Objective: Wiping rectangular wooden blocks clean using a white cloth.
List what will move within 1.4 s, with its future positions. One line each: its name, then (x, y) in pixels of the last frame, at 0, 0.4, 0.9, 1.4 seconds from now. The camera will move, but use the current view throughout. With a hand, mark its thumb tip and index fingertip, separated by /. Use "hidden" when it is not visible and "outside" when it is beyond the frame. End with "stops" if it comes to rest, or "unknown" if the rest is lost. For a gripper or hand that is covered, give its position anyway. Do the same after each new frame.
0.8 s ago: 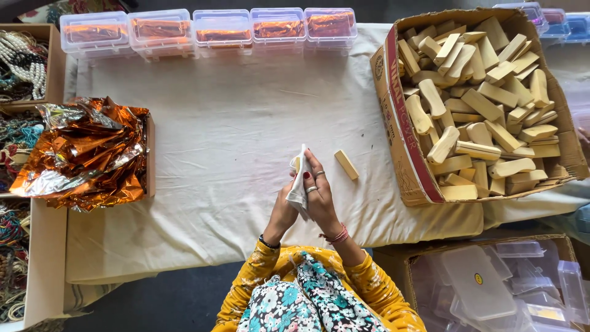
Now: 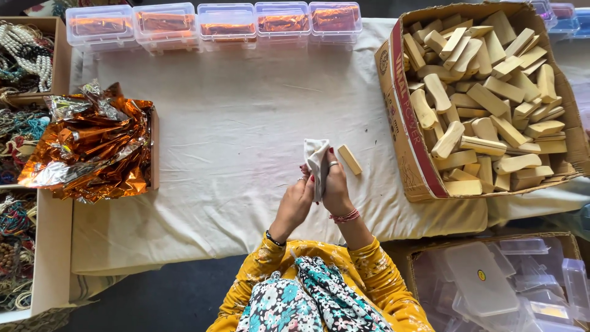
white cloth: (317, 166) (322, 173) (311, 173) (305, 178)
left hand: (311, 178)/(312, 187) (311, 179)/(312, 203) (305, 182)/(314, 200) (300, 177)/(309, 173)
right hand: (331, 151)/(313, 153) (340, 157)/(322, 157) (324, 167)/(316, 162) (313, 169)/(309, 162)

